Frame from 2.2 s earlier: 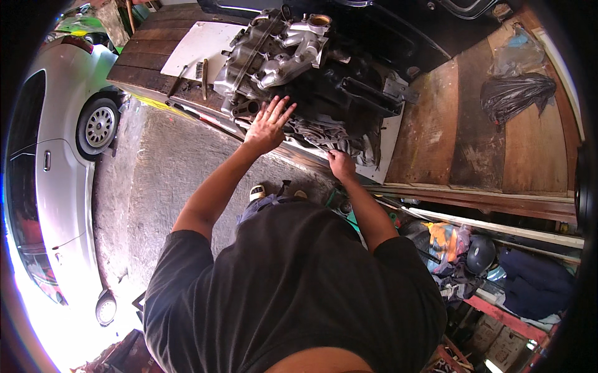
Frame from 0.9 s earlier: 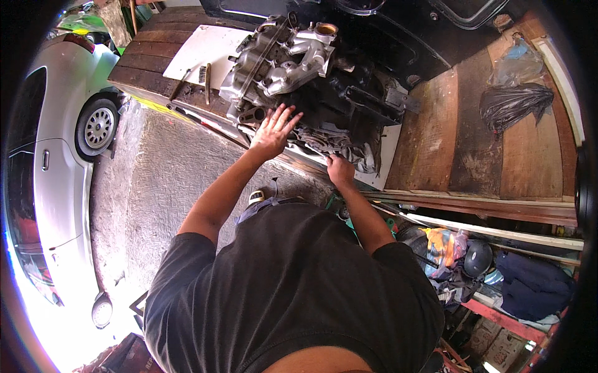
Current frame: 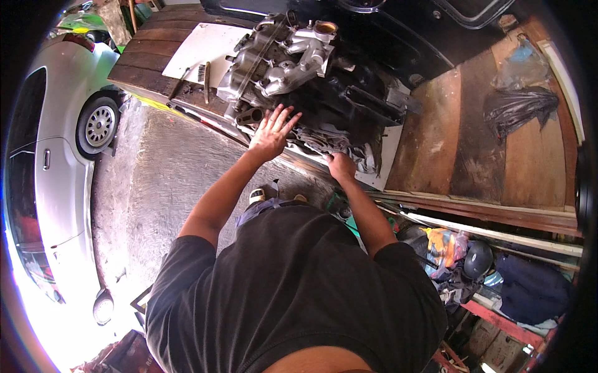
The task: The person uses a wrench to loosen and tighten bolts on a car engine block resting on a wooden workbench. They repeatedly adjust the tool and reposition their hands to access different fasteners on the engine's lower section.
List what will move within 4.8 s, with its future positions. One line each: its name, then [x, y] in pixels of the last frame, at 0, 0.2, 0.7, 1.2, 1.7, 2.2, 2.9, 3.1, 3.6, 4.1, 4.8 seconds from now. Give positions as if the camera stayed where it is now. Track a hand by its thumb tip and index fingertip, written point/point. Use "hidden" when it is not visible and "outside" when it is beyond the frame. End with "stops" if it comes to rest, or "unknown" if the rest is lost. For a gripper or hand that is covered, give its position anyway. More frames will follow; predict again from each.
silver metal wrench: [320, 151] [318, 152] [325, 159] [330, 158] [319, 156] stops
left hand: [282, 136]/[299, 113] [283, 135]/[298, 112] [281, 134]/[298, 111] [284, 134]/[300, 111] [285, 138]/[298, 112] [304, 152]/[295, 143] [305, 147]/[296, 143] [306, 149]/[298, 144] [304, 150]/[298, 145] stops
right hand: [325, 156]/[332, 159] [324, 155]/[332, 158] [335, 164]/[338, 164] [344, 163]/[348, 163] [327, 165]/[335, 168] [330, 166]/[336, 172] stops

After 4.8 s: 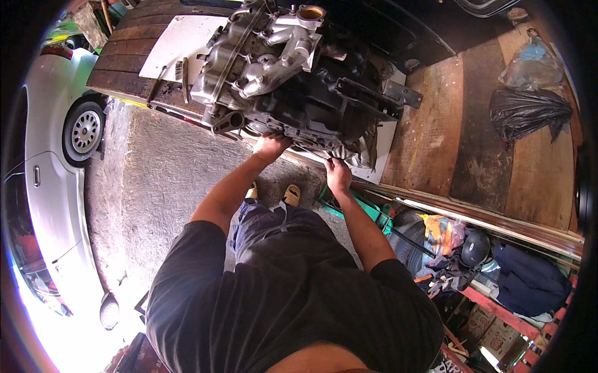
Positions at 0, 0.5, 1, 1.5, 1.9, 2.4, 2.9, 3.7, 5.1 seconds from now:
silver metal wrench: [311, 153] [311, 151] [311, 154] [314, 150] [313, 150] [313, 149] [313, 148] [315, 151] [297, 147]
left hand: [291, 146]/[290, 140] [288, 145]/[285, 141] [288, 147]/[289, 143] [293, 145]/[291, 140] [291, 145]/[288, 142] [292, 145]/[288, 142] [291, 145]/[291, 140] [297, 143]/[294, 139] [259, 110]/[262, 88]
right hand: [325, 160]/[332, 164] [324, 158]/[328, 161] [323, 162]/[331, 168] [327, 159]/[334, 160] [324, 158]/[332, 160] [324, 156]/[332, 160] [324, 157]/[333, 160] [324, 158]/[332, 164] [307, 145]/[310, 145]

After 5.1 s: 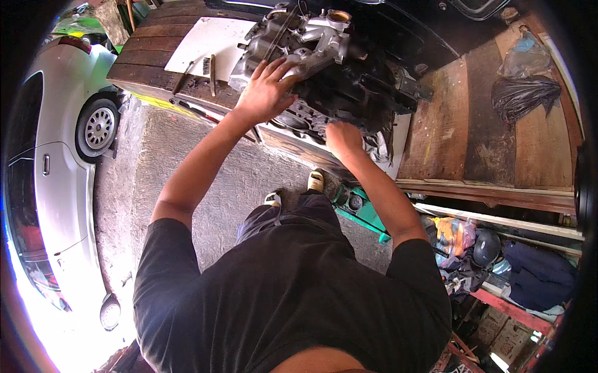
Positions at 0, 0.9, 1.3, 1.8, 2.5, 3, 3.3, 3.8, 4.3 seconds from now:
silver metal wrench: [323, 137] [323, 152] [326, 148] [332, 150] [333, 149] [339, 142] [333, 140] [332, 155] [325, 149]
right hand: [333, 135]/[335, 135] [329, 164]/[330, 167] [333, 154]/[336, 160] [337, 155]/[341, 161] [339, 153]/[344, 158] [348, 147]/[354, 149] [343, 146]/[345, 147] [334, 170]/[337, 169] [330, 154]/[332, 158]

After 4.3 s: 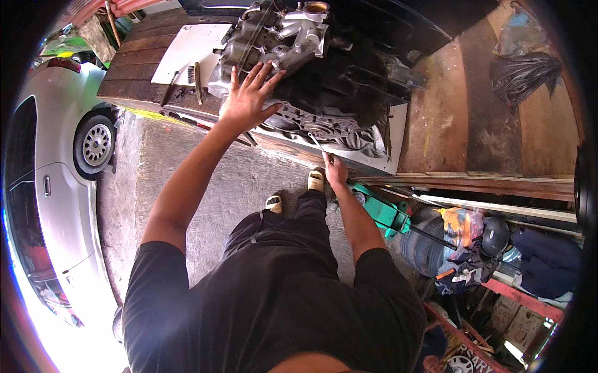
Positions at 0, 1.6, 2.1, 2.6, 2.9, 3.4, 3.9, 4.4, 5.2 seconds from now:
silver metal wrench: [320, 147] [315, 135] [328, 148] [316, 148] [317, 146] [320, 147] [326, 138] [327, 149] [320, 146]
right hand: [325, 153]/[328, 157] [318, 137]/[320, 138] [335, 161]/[338, 161] [321, 155]/[322, 158] [322, 153]/[324, 155] [327, 151]/[331, 155] [337, 145]/[339, 146] [338, 159]/[340, 157] [327, 151]/[329, 151]

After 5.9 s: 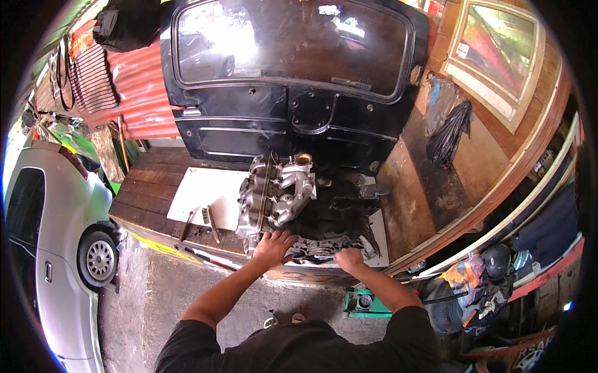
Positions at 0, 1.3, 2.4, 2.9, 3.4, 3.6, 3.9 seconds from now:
silver metal wrench: [332, 258] [322, 266] [326, 263] [319, 259] [334, 257] [324, 270] [321, 268]
left hand: [292, 258]/[296, 237] [287, 254]/[287, 243] stops
right hand: [337, 261]/[342, 260] [329, 272]/[329, 275] [334, 264]/[337, 263] [330, 260]/[331, 260] [341, 267]/[342, 261] [335, 276]/[336, 272] [326, 276]/[326, 275]

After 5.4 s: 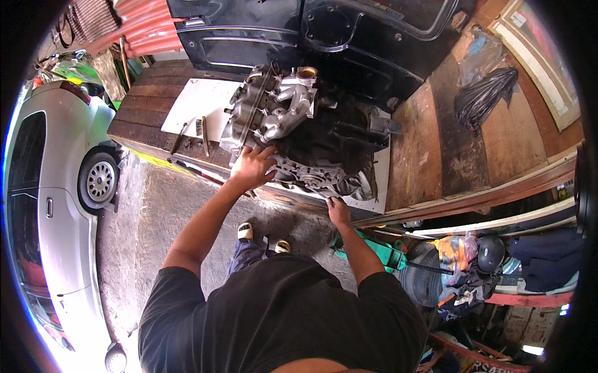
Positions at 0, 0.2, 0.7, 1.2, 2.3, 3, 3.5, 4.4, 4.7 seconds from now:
left hand: [274, 173]/[273, 165] [274, 173]/[273, 165] [274, 173]/[273, 164] [274, 171]/[274, 163] [273, 169]/[271, 165] [274, 170]/[270, 165] [274, 170]/[272, 164] [273, 170]/[276, 156] [272, 173]/[275, 152]
right hand: [328, 198]/[331, 200] [325, 198]/[329, 200] [331, 194]/[335, 195] [325, 188]/[327, 188] [321, 204]/[324, 207] [325, 197]/[331, 201] [330, 190]/[337, 190] [329, 203]/[331, 206] [328, 199]/[330, 202]

